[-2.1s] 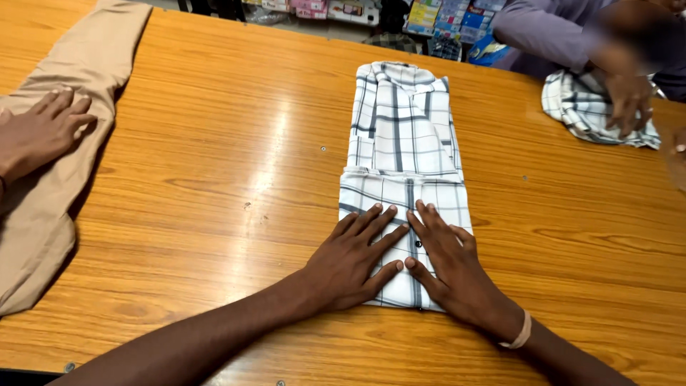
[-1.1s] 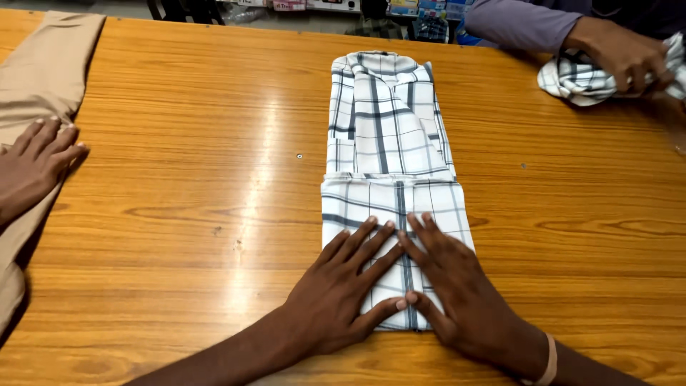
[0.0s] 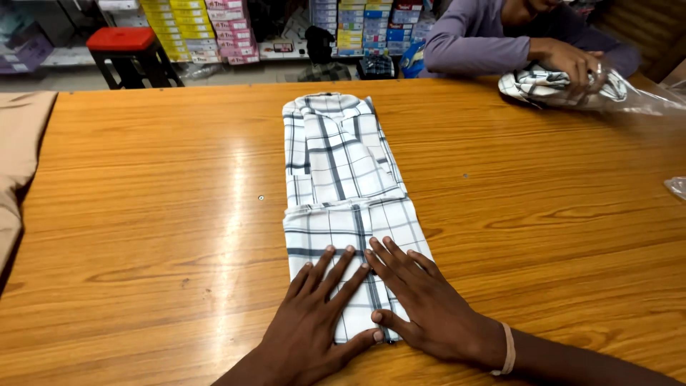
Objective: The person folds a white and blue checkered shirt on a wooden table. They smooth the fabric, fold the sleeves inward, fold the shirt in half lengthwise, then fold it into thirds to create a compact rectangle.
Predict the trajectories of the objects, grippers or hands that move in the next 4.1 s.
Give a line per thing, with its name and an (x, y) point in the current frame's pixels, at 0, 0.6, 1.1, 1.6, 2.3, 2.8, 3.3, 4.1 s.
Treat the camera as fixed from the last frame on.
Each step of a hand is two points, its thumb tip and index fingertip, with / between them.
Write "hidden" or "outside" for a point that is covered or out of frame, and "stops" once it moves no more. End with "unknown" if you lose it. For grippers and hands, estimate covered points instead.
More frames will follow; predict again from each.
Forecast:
left hand: (379, 333)/(366, 263) (380, 342)/(366, 260) (381, 346)/(367, 258) (386, 346)/(361, 261) (376, 334)/(356, 259) (378, 342)/(360, 264) (376, 328)/(362, 263) (373, 313)/(357, 297)
right hand: (373, 316)/(371, 252) (373, 314)/(374, 251) (377, 317)/(372, 250) (379, 321)/(373, 256) (377, 310)/(372, 253) (380, 346)/(380, 261) (373, 341)/(373, 261) (405, 317)/(366, 273)

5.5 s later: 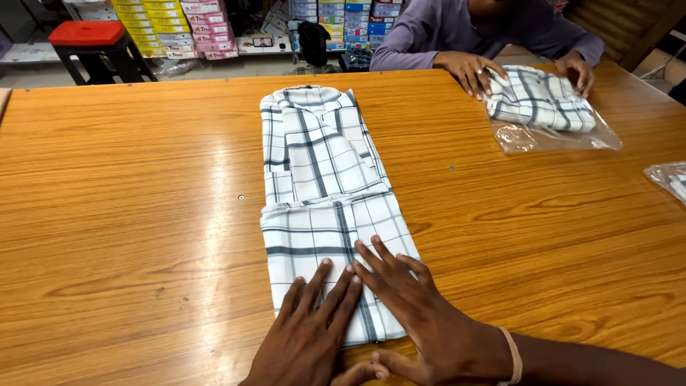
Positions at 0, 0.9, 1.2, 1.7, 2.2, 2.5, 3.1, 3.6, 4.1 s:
left hand: (379, 364)/(350, 281) (362, 342)/(332, 265) (358, 331)/(332, 260) (359, 331)/(328, 261) (360, 331)/(330, 258) (365, 334)/(363, 281) (362, 337)/(363, 297) (373, 362)/(373, 316) (371, 351)/(369, 297)
right hand: (379, 354)/(359, 265) (367, 331)/(361, 262) (370, 310)/(367, 251) (369, 314)/(367, 250) (369, 307)/(364, 250) (374, 301)/(366, 251) stops

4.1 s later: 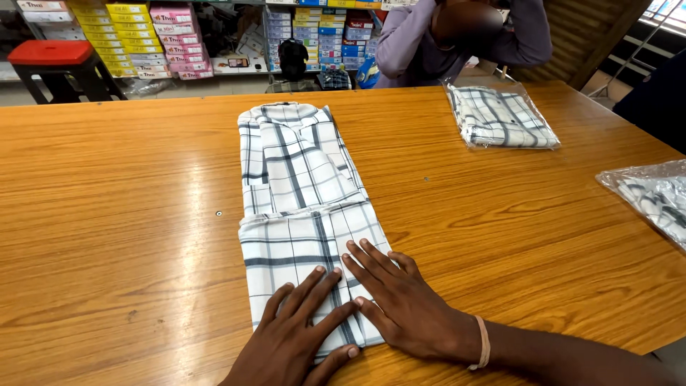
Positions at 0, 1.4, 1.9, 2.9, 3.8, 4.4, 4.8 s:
left hand: (356, 353)/(352, 302) (360, 362)/(342, 287) (353, 346)/(332, 279) (342, 343)/(334, 283) (320, 335)/(335, 295) (317, 331)/(334, 285) (332, 354)/(338, 286)
right hand: (360, 303)/(348, 257) (353, 338)/(339, 274) (349, 368)/(338, 274) (370, 338)/(341, 273) (385, 328)/(340, 276) (397, 321)/(343, 271) (355, 363)/(348, 272)

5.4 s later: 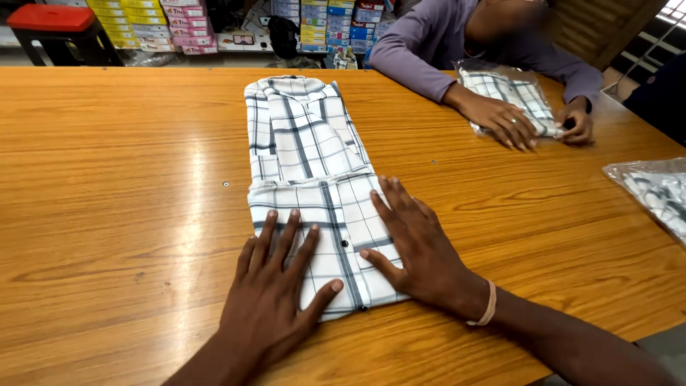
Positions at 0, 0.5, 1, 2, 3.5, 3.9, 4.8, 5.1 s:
white and blue checkered shirt: (314, 186) (314, 186) (314, 186) (314, 186) (314, 186) (314, 186) (342, 211) (318, 203)
left hand: (336, 284)/(312, 226) (339, 289)/(315, 226) (351, 315)/(336, 240) (298, 251)/(278, 210) (301, 259)/(288, 251) (266, 219)/(253, 228) (284, 228)/(285, 223) (248, 193)/(274, 202)
right hand: (364, 258)/(377, 193) (364, 255)/(363, 209) (357, 272)/(346, 220) (371, 228)/(371, 189) (384, 229)/(370, 227) (373, 291)/(347, 225) (404, 199)/(385, 184) (371, 234)/(373, 177)

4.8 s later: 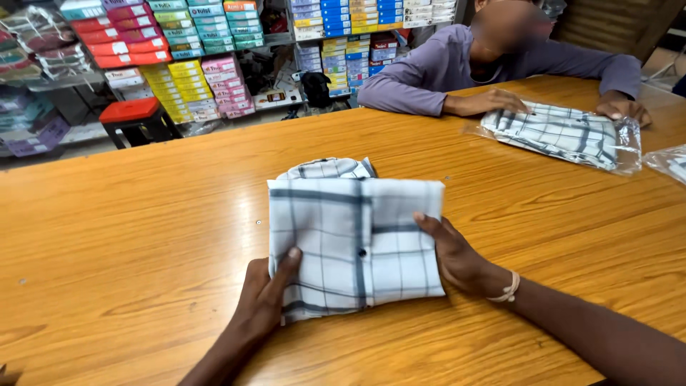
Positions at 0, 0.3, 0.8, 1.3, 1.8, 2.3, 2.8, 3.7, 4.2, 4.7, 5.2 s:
white and blue checkered shirt: (356, 238) (334, 233) (337, 247) (349, 238) (342, 241) (337, 243) (326, 246) (326, 246) (326, 246) (330, 261) (323, 268)
left hand: (304, 258)/(308, 255) (272, 232)/(298, 238) (313, 265)/(302, 237) (303, 262)/(310, 253) (300, 263)/(299, 290) (291, 256)/(272, 308) (346, 304)/(326, 255) (349, 319)/(326, 256) (355, 335)/(341, 267) (341, 324)/(339, 276) (317, 292)/(310, 266)
right hand: (412, 220)/(397, 209) (384, 256)/(384, 204) (387, 247)/(391, 212) (390, 242)/(391, 202) (394, 237)/(389, 206) (389, 242)/(387, 209) (371, 281)/(363, 230) (365, 319)/(355, 254) (375, 298)/(364, 246) (368, 273)/(365, 257) (380, 257)/(381, 234)

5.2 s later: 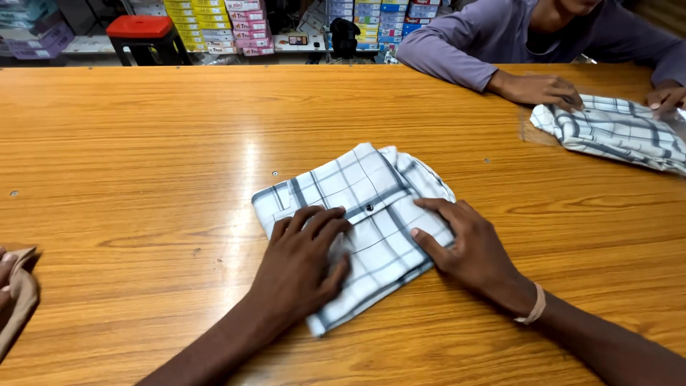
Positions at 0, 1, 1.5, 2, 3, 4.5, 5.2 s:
white and blue checkered shirt: (354, 231) (306, 261) (314, 235) (320, 247) (353, 288) stops
left hand: (346, 255)/(344, 226) (391, 328)/(366, 238) (333, 301)/(370, 243) (351, 293)/(364, 242) (360, 280)/(346, 210) (356, 267)/(357, 222) (356, 254)/(344, 198)
right hand: (416, 231)/(418, 206) (407, 279)/(408, 267) (390, 321)/(380, 250) (392, 311)/(383, 255) (401, 279)/(388, 256) (391, 298)/(377, 236) (401, 319)/(362, 266)

